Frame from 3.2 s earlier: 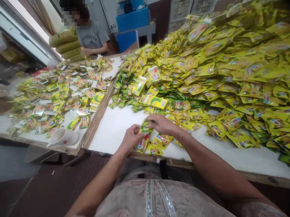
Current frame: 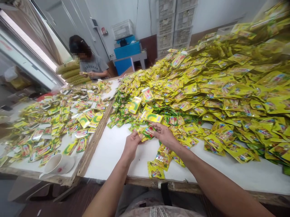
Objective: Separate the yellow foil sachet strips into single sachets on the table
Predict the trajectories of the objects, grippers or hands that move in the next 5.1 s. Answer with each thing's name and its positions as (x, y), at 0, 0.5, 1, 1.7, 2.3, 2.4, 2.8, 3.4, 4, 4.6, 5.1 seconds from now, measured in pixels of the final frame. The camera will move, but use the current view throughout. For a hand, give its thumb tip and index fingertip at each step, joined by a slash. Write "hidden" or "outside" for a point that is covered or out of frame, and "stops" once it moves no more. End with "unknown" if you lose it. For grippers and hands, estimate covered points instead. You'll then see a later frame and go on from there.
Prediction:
small yellow-green carton: (153, 118) (153, 118) (150, 117) (144, 136) (142, 140) (144, 141) (144, 141) (77, 110) hidden hidden hidden
bunch of yellow and green sachets: (145, 133) (148, 134) (165, 120) (151, 132) (155, 131) (153, 131) hidden hidden hidden hidden hidden
bunch of yellow and green sachets: hidden hidden hidden hidden hidden hidden hidden hidden (144, 125) (140, 134) (147, 135)
left hand: (145, 133)/(144, 132) (149, 134)/(147, 132) (155, 116)/(153, 123) (140, 128)/(145, 131) (142, 137)/(142, 136) (144, 139)/(142, 134) (144, 135)/(142, 133) (94, 107)/(82, 105) (143, 124)/(140, 124) (138, 131)/(137, 131) (142, 132)/(142, 133)
right hand: (150, 131)/(148, 127) (149, 132)/(150, 126) (165, 118)/(166, 118) (147, 134)/(146, 133) (152, 134)/(153, 134) (152, 131)/(153, 128) (149, 131)/(149, 136) (160, 123)/(158, 124) (153, 124)/(153, 121) (153, 128)/(156, 129) (147, 131)/(154, 134)

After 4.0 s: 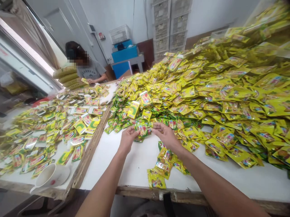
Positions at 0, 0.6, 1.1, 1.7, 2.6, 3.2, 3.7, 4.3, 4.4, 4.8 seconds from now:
small yellow-green carton: (133, 110) (133, 110) (133, 110) (132, 110) (145, 142) (148, 149) (145, 151) hidden hidden hidden
bunch of yellow and green sachets: (142, 131) (139, 140) (146, 141) (151, 133) (153, 131) (153, 137) hidden hidden hidden hidden
left hand: (141, 129)/(138, 129) (136, 137)/(135, 137) (141, 139)/(140, 139) (138, 118)/(134, 118) (150, 146)/(147, 141) (154, 149)/(149, 146) (150, 148)/(148, 144) unknown
right hand: (151, 129)/(152, 126) (151, 133)/(154, 134) (146, 137)/(153, 140) (150, 131)/(157, 135) (153, 128)/(155, 129) (151, 137)/(152, 136) (148, 139)/(148, 142) (159, 127)/(157, 126) (160, 126)/(158, 123) (154, 126)/(150, 126)

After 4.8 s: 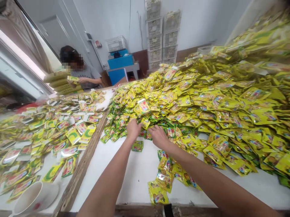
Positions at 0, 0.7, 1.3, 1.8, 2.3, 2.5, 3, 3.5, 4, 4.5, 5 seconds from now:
small yellow-green carton: (144, 106) (144, 106) (144, 106) (144, 106) (144, 106) (144, 106) (144, 106) (144, 124) (145, 147) (145, 148) (146, 152)
bunch of yellow foil sachets: hidden hidden (166, 131) (156, 138) (160, 136) (157, 140) stops
yellow foil sachet: (145, 123) (141, 144) hidden hidden hidden hidden hidden hidden hidden hidden hidden
left hand: (141, 123)/(138, 122) (145, 147)/(142, 145) (147, 134)/(146, 130) (150, 133)/(149, 139) (153, 136)/(148, 141) (154, 138)/(149, 141) (157, 137)/(152, 133) unknown
right hand: (153, 134)/(148, 134) (154, 138)/(152, 136) (168, 128)/(170, 130) (158, 135)/(160, 138) (158, 135)/(160, 135) (157, 140)/(157, 140) (158, 137)/(154, 136) (157, 138)/(154, 136) (158, 133)/(158, 132) (161, 136)/(159, 135) unknown

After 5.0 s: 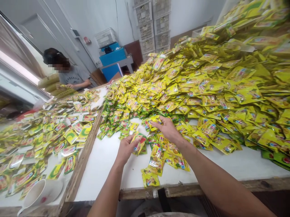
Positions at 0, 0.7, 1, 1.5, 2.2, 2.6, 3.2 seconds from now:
small yellow-green carton: (139, 143) (140, 145) (137, 146) (132, 156) (130, 161) hidden hidden
bunch of yellow foil sachets: (148, 129) (145, 131) (141, 134) hidden hidden hidden hidden
left hand: (140, 138)/(141, 140) (142, 140)/(142, 137) (139, 140)/(139, 135) (136, 146)/(137, 142) (135, 154)/(134, 153) (85, 126)/(72, 127) (137, 135)/(133, 133)

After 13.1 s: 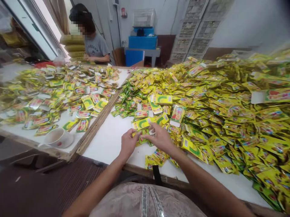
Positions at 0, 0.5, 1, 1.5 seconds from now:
small yellow-green carton: (142, 124) (145, 121) (132, 127) (137, 139)
yellow-green foil sachets: hidden (165, 133) (152, 132) (155, 128)
left hand: (141, 133)/(139, 135) (144, 130)/(146, 116) (136, 130)/(126, 121) (139, 136)/(137, 136)
right hand: (145, 132)/(148, 125) (161, 131)/(163, 130) (150, 130)/(150, 129) (154, 128)/(155, 126)

